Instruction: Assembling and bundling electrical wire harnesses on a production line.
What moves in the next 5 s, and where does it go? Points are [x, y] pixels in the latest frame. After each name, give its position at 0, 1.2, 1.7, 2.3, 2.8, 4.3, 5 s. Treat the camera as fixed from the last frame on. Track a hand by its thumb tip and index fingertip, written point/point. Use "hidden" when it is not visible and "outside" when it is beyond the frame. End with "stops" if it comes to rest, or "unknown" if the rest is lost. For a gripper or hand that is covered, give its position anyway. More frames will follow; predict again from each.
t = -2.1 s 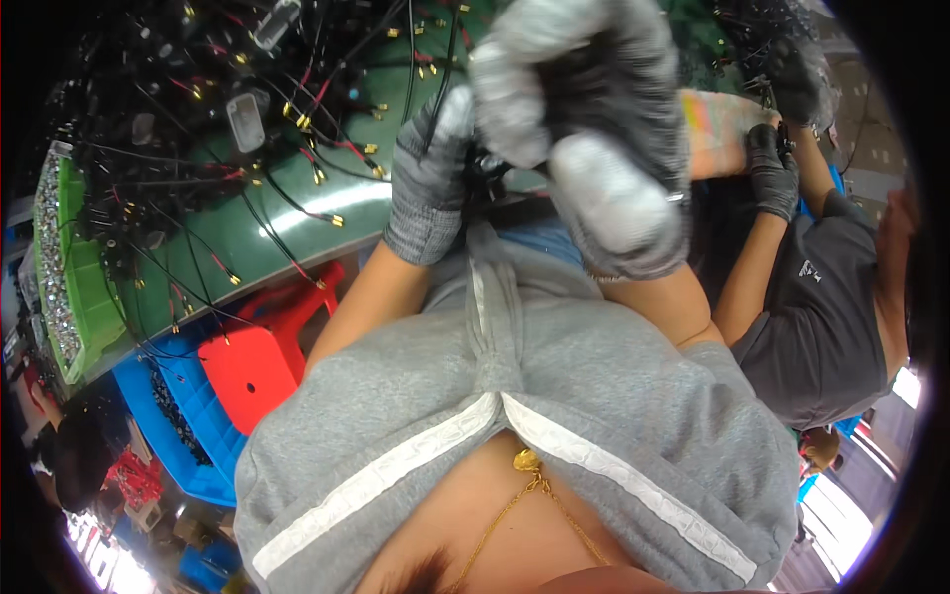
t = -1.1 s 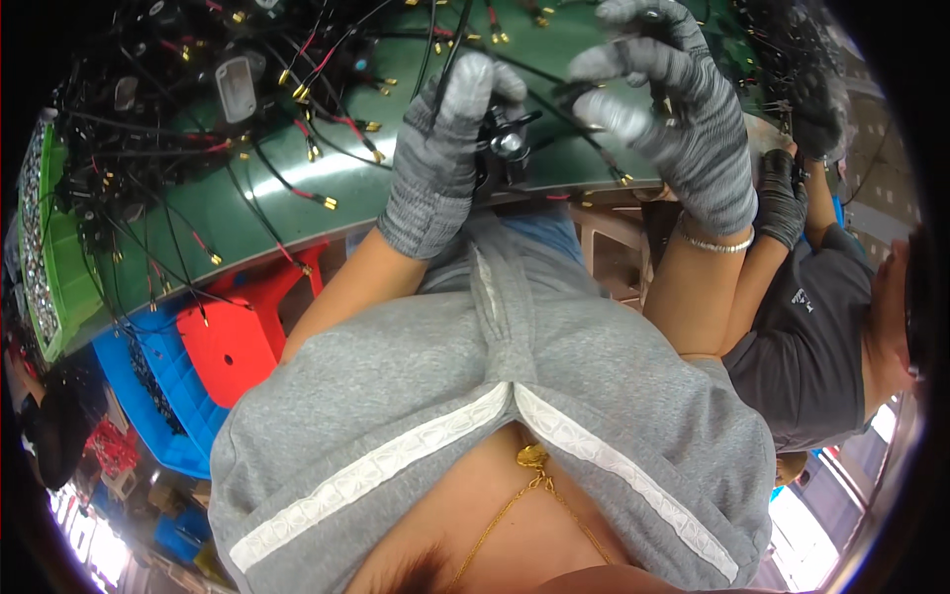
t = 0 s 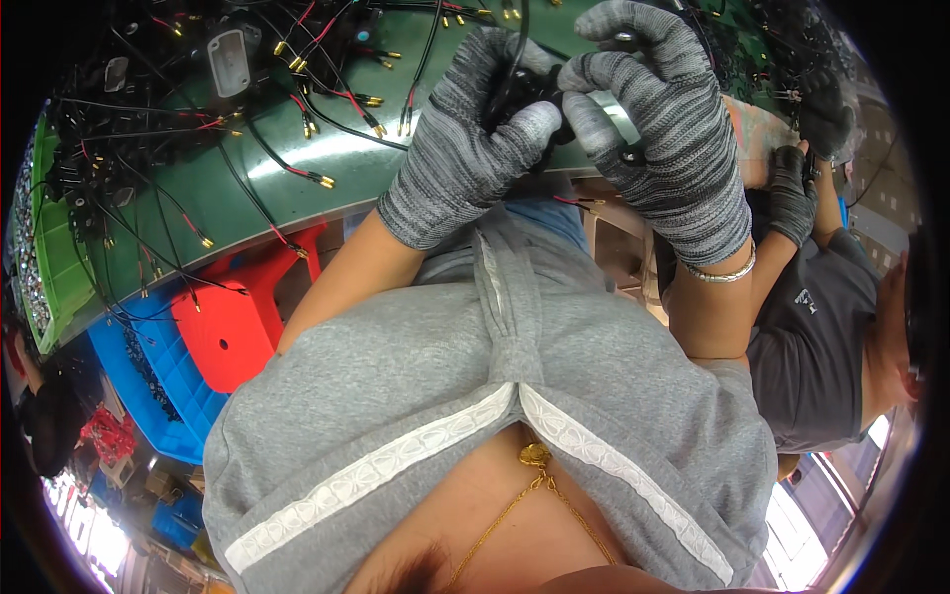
black-handled pliers: [616, 119] [717, 90] [694, 88] [676, 110] [649, 89] outside [601, 89]
black wired brake housing: [527, 98] [536, 104] [517, 118] [523, 113] [526, 111] hidden hidden
left hand: [555, 114]/[541, 66] [550, 116]/[535, 67] [538, 117]/[518, 63] [573, 145]/[522, 71] [569, 147]/[522, 80] [120, 163]/[94, 135] [498, 29]/outside

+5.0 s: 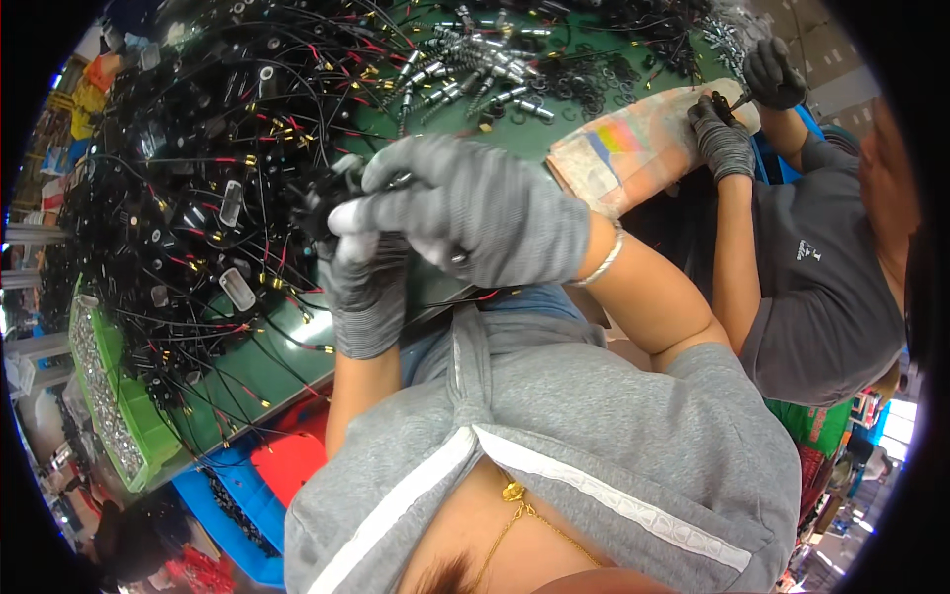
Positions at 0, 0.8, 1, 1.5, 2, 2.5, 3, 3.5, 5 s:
black-handled pliers: [438, 230] [468, 162] [477, 142] [462, 231] [433, 222] [572, 72] [555, 79] [551, 35] [453, 181]
black wired brake housing: [332, 208] [361, 246] [383, 244] [402, 243] [380, 258] [344, 261] [369, 269] [371, 293] [413, 251]
metal piston with spring: hidden hidden [433, 165] [412, 228] [384, 243] [317, 257] [363, 262] [365, 289] [408, 233]
left hand: [357, 234]/[352, 171] [399, 263]/[370, 220] [419, 260]/[380, 224] [434, 262]/[384, 230] [419, 265]/[378, 233] [354, 293]/[340, 233] [388, 274]/[350, 240] [349, 302]/[363, 265] [377, 206]/[401, 204]
right hand: [414, 218]/[378, 199] [520, 58]/[518, 41] [459, 163]/[439, 129] [411, 229]/[392, 204] [394, 251]/[372, 228] [571, 39]/outside [561, 46]/[583, 5] [517, 35]/outside [530, 21]/[407, 39]

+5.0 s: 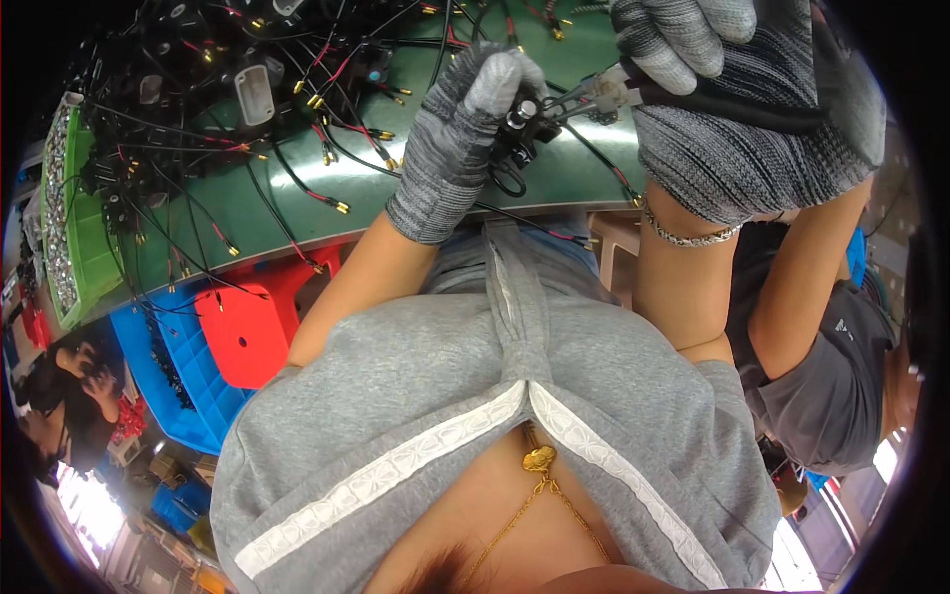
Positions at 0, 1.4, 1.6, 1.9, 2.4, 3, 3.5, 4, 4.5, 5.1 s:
black-handled pliers: [668, 98] [642, 64] [760, 64] [682, 50] [601, 96] [669, 98] [624, 101] [628, 85] [782, 154] hidden
metal piston with spring: [524, 111] [501, 142] hidden hidden hidden hidden hidden hidden hidden hidden
left hand: [510, 62]/[527, 77] [486, 95]/[504, 88] [511, 98]/[519, 92] [497, 85]/[508, 70] [494, 68]/[518, 60] [495, 71]/[521, 64] [503, 76]/[523, 66] [493, 77]/[518, 75] unknown

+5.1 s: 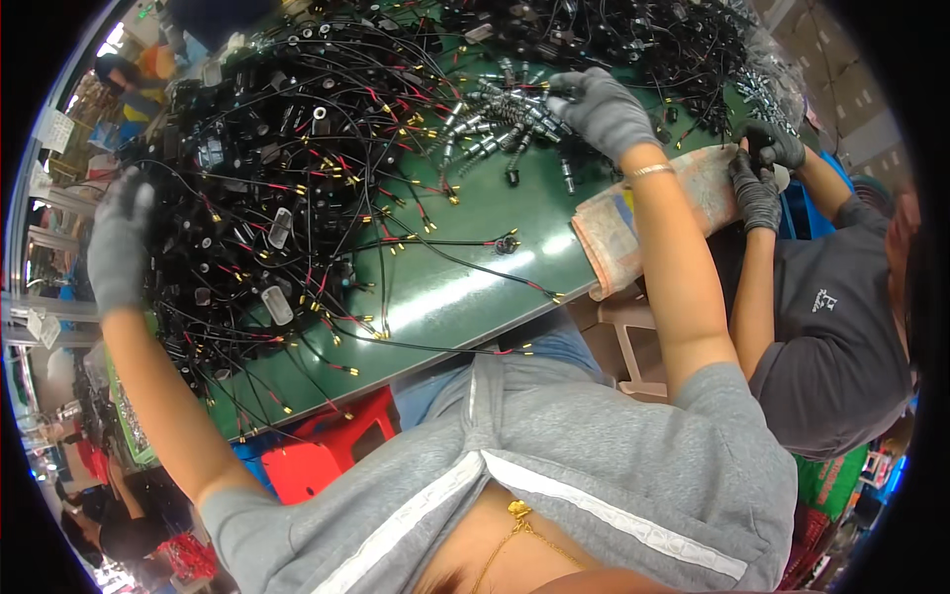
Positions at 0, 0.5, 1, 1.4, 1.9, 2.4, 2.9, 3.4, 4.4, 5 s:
black-handled pliers: hidden hidden [515, 190] [523, 190] [538, 190] [434, 244] [525, 203] [548, 221] [563, 204] [561, 200]
black wired brake housing: hidden [320, 340] [345, 296] [373, 299] [403, 294] [430, 295] [374, 301] [385, 294] [423, 304] [428, 307]
metal piston with spring: hidden hidden hidden hidden [506, 169] [419, 237] [357, 292] [358, 276] hidden [403, 292]
left hand: [148, 188]/[138, 171] [333, 330]/[340, 304] [379, 301]/[336, 251] [413, 310]/[360, 263] [450, 303]/[383, 256] [453, 306]/[415, 266] [413, 317]/[369, 265] [316, 295]/[378, 258] [398, 281]/[416, 270] [412, 291]/[411, 270]
right hand: [556, 99]/[561, 77] [580, 67]/[603, 50] [494, 210]/[490, 182] [533, 148]/[517, 130] [514, 138]/[496, 132] [452, 263]/[425, 254] [513, 157]/[528, 54] [541, 172]/[539, 101] [570, 169]/[574, 81] [561, 184]/[554, 94]

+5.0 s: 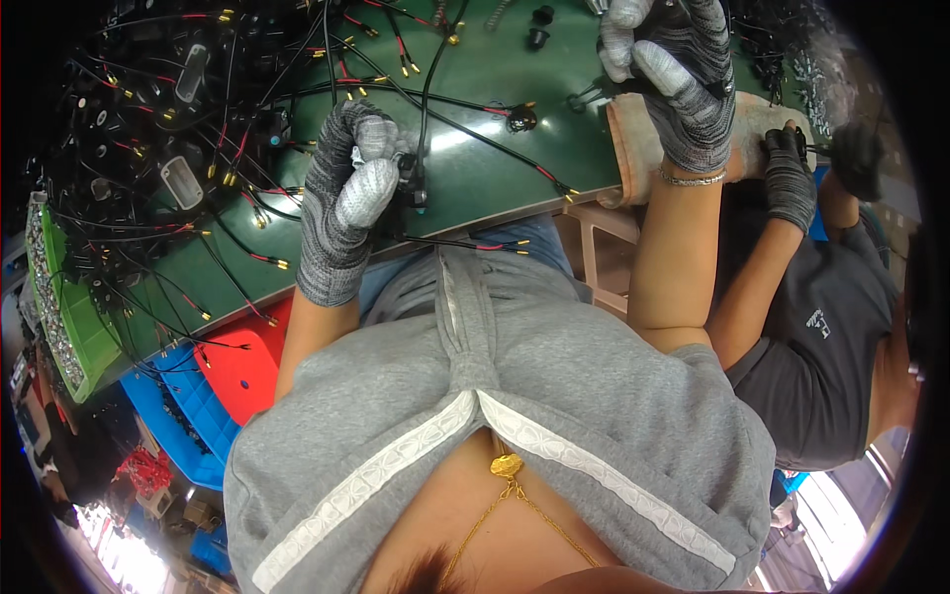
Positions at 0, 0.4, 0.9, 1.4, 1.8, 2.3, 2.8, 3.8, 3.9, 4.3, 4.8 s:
black-handled pliers: [631, 82] [625, 83] [615, 86] [556, 79] [424, 118] [392, 114] [391, 144] [397, 180] [396, 164] [388, 129] [345, 125]
black wired brake housing: [395, 181] [391, 180] [392, 183] [407, 168] [422, 166] [425, 164] [425, 170] [438, 166] [432, 161] [422, 163] [427, 173]
metal piston with spring: [361, 156] [379, 177] [394, 160] [411, 141] [427, 139] [428, 138] [427, 150] [441, 146] [435, 143] [426, 145] [425, 156]
left hand: [374, 155]/[376, 125] [357, 168]/[369, 121] [368, 171]/[371, 124] [477, 220]/[392, 118] [482, 207]/[414, 118] [484, 199]/[411, 114] [484, 209]/[415, 139] [493, 197]/[426, 130] [494, 200]/[413, 129] [472, 190]/[414, 120] [443, 184]/[433, 128]
right hand: [643, 62]/outside [641, 69]/outside [622, 53]/outside unknown

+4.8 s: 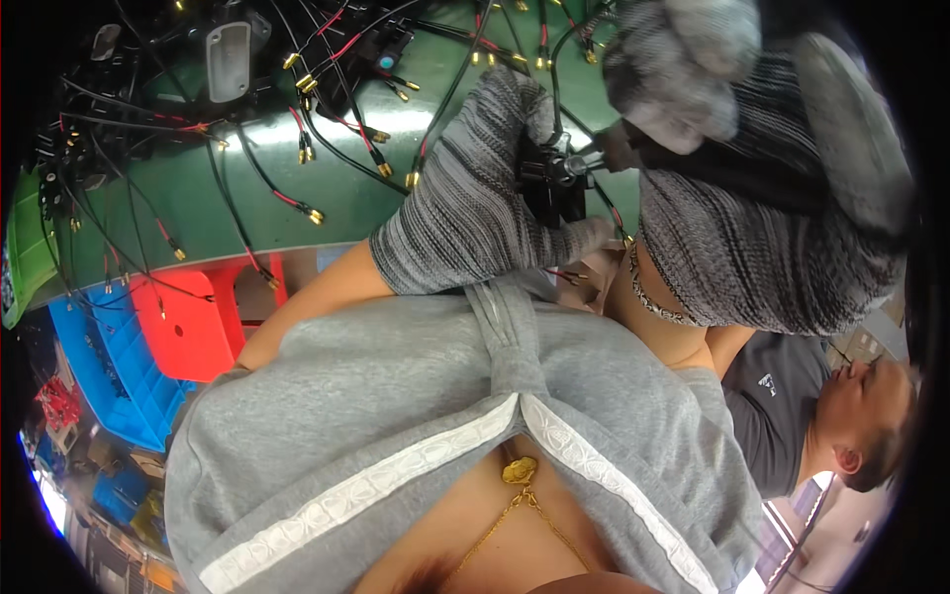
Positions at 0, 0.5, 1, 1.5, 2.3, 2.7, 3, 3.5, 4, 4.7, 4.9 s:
black-handled pliers: [675, 160] [705, 227] [696, 218] [690, 229] [818, 354] [749, 245] [694, 186] [616, 183] [698, 297] [671, 295] [733, 271]
black wired brake housing: [552, 181] [554, 172] [552, 175] [558, 188] [554, 184] [543, 183] [538, 177] [527, 188] [546, 192] [519, 179] [536, 162]
metal piston with spring: [558, 163] [563, 159] [567, 154] [577, 176] [561, 173] [551, 172] [544, 171] hidden hidden hidden hidden
left hand: [597, 211]/[553, 133] [615, 216]/[558, 122] [585, 227]/[524, 147] [589, 220]/[586, 145] [554, 184]/[576, 146] [555, 175]/[568, 136] [540, 146]/[550, 98] [537, 136]/[555, 95] [544, 136]/[571, 92] [524, 180]/[524, 106] [568, 188]/[571, 132]
right hand: [838, 202]/[815, 55] [853, 208]/[847, 75] [789, 148]/[814, 66] [834, 196]/[835, 117] [842, 404]/[899, 384] [640, 87]/[663, 76] [618, 184]/[638, 142] [561, 168]/[575, 96] unknown

